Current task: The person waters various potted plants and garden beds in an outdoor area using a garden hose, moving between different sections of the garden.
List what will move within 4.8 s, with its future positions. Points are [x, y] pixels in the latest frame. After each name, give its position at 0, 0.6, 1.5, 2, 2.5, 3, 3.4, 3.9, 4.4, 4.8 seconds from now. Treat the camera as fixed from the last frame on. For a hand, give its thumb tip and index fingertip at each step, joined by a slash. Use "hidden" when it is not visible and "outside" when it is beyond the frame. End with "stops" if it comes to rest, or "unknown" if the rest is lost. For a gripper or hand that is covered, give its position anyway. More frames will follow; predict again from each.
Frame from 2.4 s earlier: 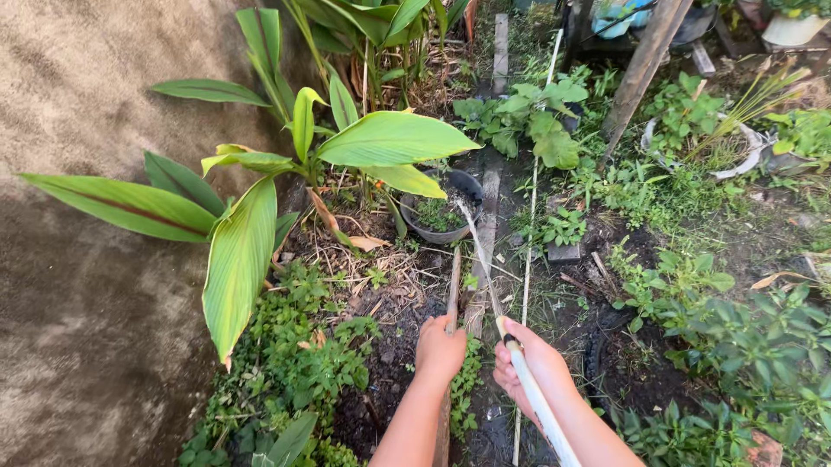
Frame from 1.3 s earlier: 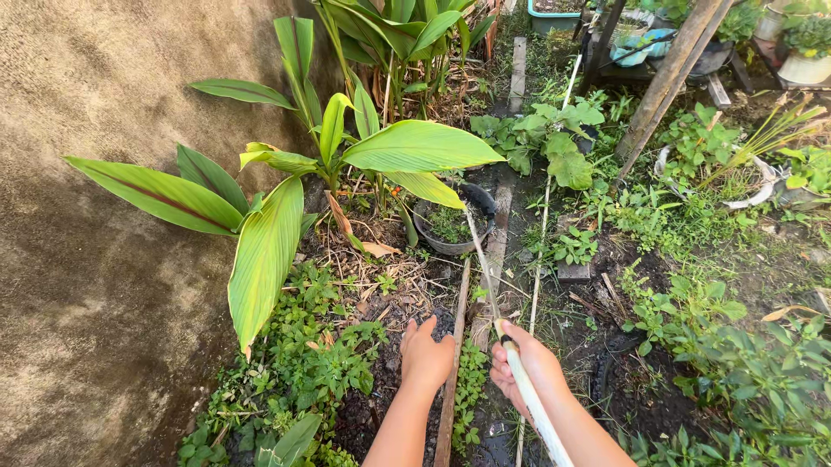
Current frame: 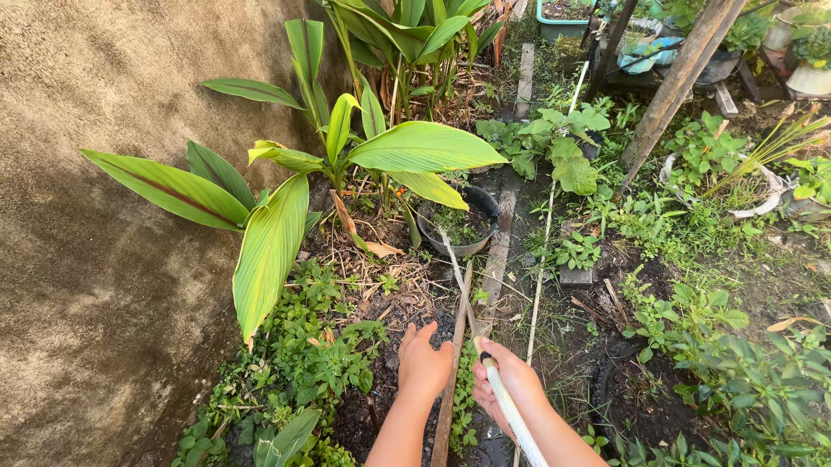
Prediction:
white garden hose: [510, 410] [516, 416] [544, 439] [550, 448] [498, 451] outside outside outside outside outside
left hand: [448, 345]/[432, 323] [449, 346]/[433, 325] [469, 354]/[456, 332] [487, 359]/[474, 335] [422, 342]/[410, 334] [342, 463]/[332, 442] outside outside outside outside
right hand: [485, 341]/[480, 351] [491, 343]/[484, 352] [520, 357]/[516, 367] [526, 361]/[520, 371] [455, 377]/[456, 389] [395, 427]/[398, 441] [381, 452]/[381, 464] outside outside outside

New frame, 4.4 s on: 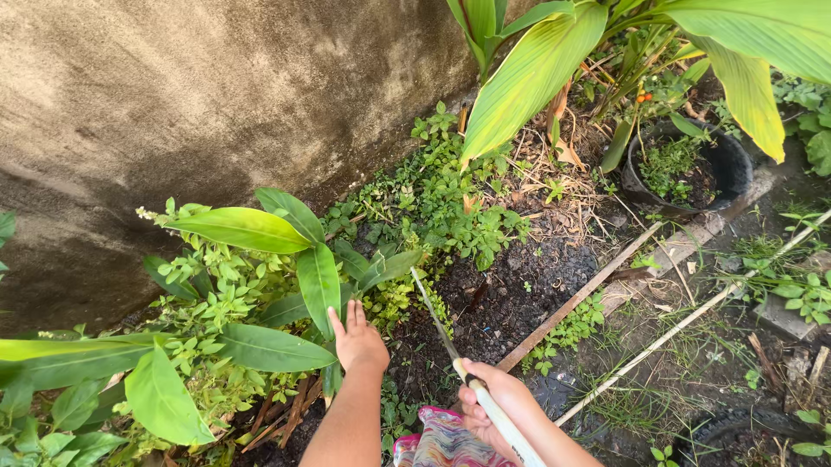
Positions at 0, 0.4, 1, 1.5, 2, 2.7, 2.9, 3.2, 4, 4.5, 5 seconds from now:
white garden hose: [500, 419] [480, 428] [476, 428] [474, 424] [443, 425] [461, 434] [475, 418] [486, 435] [604, 420] [630, 432] [675, 438]
left hand: [370, 342]/[365, 324] [350, 314]/[342, 305] [344, 314]/[336, 312] [363, 356]/[375, 335] [227, 343]/[218, 310] [254, 382]/[268, 341] [256, 390]/[266, 361] [265, 391]/[276, 363] [382, 338]/[382, 305] [450, 303]/[451, 276] [506, 289]/[512, 262]
right hand: [469, 363]/[464, 374] [448, 372]/[446, 385] [444, 372]/[439, 383] [418, 342]/[414, 352] [319, 314]/[309, 320] [351, 354]/[350, 361] [371, 338]/[370, 346] [385, 352]/[383, 359] [548, 313]/[544, 321] [591, 340]/[583, 346] [652, 344]/[644, 350]

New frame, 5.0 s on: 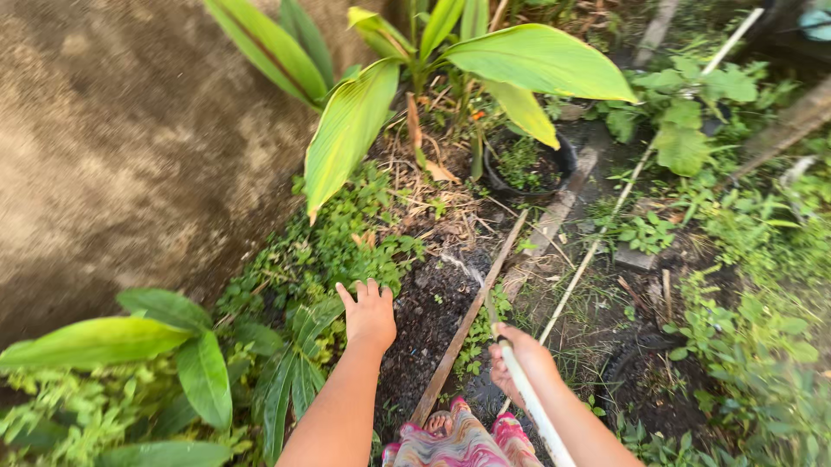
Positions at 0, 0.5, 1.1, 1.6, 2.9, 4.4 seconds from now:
white garden hose: [534, 402] [625, 417] [636, 381] [695, 333] [713, 292] [763, 363]
left hand: [381, 316]/[381, 289] [513, 300]/[516, 276] [564, 274]/[568, 254] [679, 244]/[687, 230] [826, 285]/[794, 306] outside
right hand: [500, 326]/[497, 334] [625, 303]/[619, 306] [665, 307]/[657, 312] [738, 300]/[727, 301] outside outside

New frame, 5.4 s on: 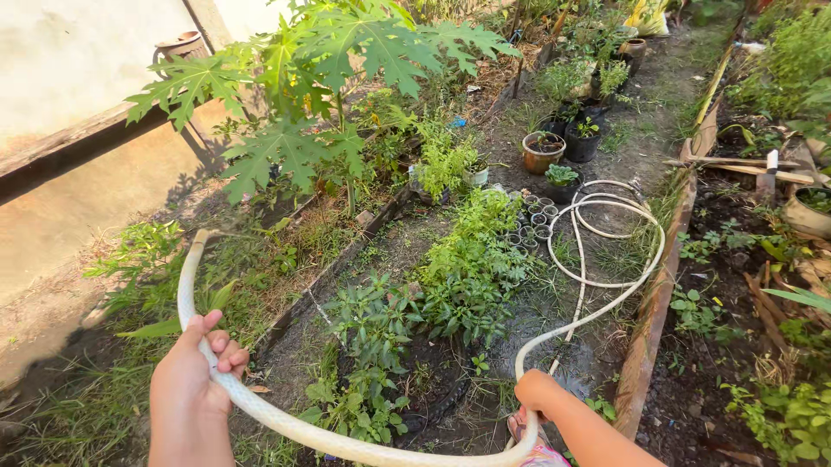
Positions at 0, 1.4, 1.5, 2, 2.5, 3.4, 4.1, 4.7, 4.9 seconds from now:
white garden hose: [325, 441] outside outside outside outside outside outside outside outside
left hand: [193, 317]/[218, 315] outside outside outside outside outside outside outside outside
right hand: [520, 399]/[523, 401] outside outside outside outside outside outside outside outside

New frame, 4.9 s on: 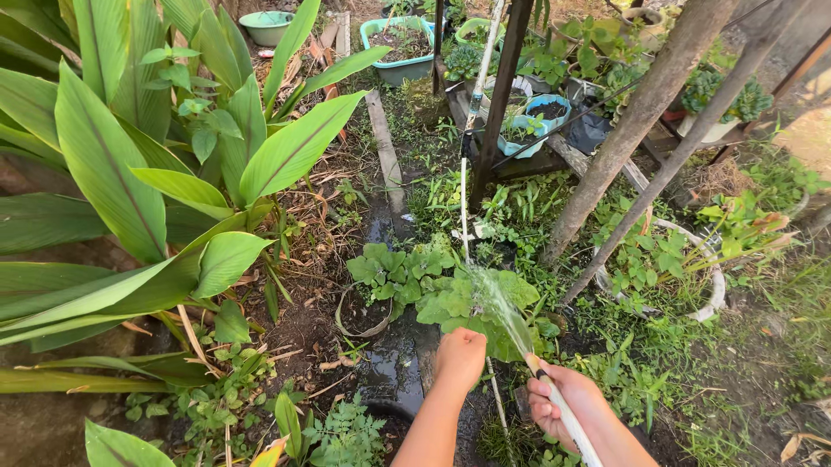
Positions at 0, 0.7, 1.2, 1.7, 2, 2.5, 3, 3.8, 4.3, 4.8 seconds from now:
white garden hose: [569, 419] [582, 402] [606, 393] [596, 436] [608, 447] outside outside hidden hidden [622, 404]
broad-leaved eggplant plant: [448, 288] [448, 288] [460, 306] [458, 316] [450, 308] [472, 300] [474, 305] [526, 292] [556, 338] [536, 307]
left hand: [481, 336]/[476, 339] [468, 329]/[449, 319] [483, 320]/[458, 294] [478, 391]/[474, 378] [469, 341]/[469, 341] [559, 330]/[558, 331] [552, 349]/[552, 350] [677, 363]/[678, 365] [755, 419]/[762, 419] [735, 399]/[735, 398]
right hand: [543, 363]/[532, 364] [563, 360]/[551, 357] [597, 369]/[578, 356] [601, 423]/[580, 408] [613, 433]/[593, 419] [635, 455]/[613, 435] outside/[613, 449] outside [640, 454]/[621, 442] [645, 398]/[631, 391]

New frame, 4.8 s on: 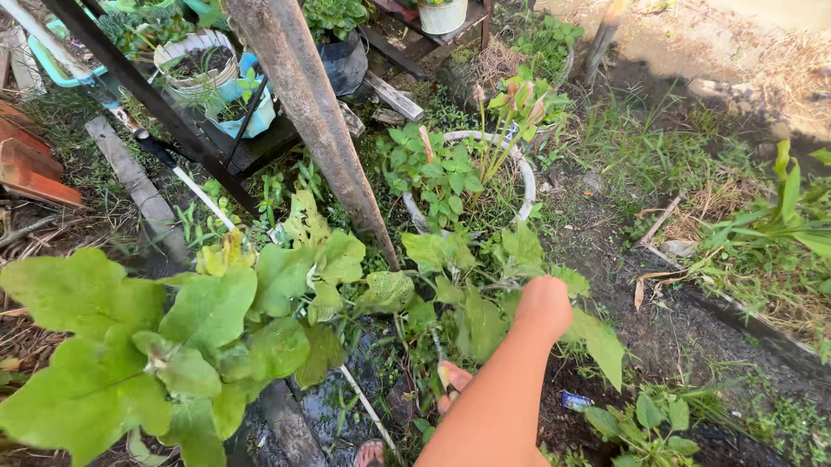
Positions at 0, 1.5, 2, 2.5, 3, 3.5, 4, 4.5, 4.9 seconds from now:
white garden hose: [448, 385] [447, 340] [435, 354] [496, 357] [473, 352] [430, 332] [445, 351] [485, 405] outside
broad-leaved eggplant plant: [351, 298] [285, 257] [342, 259] [437, 243] [421, 211] [418, 204] [396, 200] stops
left hand: [554, 307]/[556, 303] [293, 266]/[285, 260] [371, 236]/[372, 237] [449, 225]/[449, 224] [440, 198]/[443, 197] [433, 237]/[428, 241] [431, 285]/[441, 299] [386, 347]/[391, 346] [363, 360]/[369, 357]
right hand: [464, 369]/[457, 358] [423, 266]/[418, 264] [431, 304]/[424, 301] [499, 305]/[486, 306] [476, 301]/[468, 301] [431, 288]/[427, 282] [436, 298]/[427, 290] [474, 368]/[456, 362] [480, 385]/[460, 386]

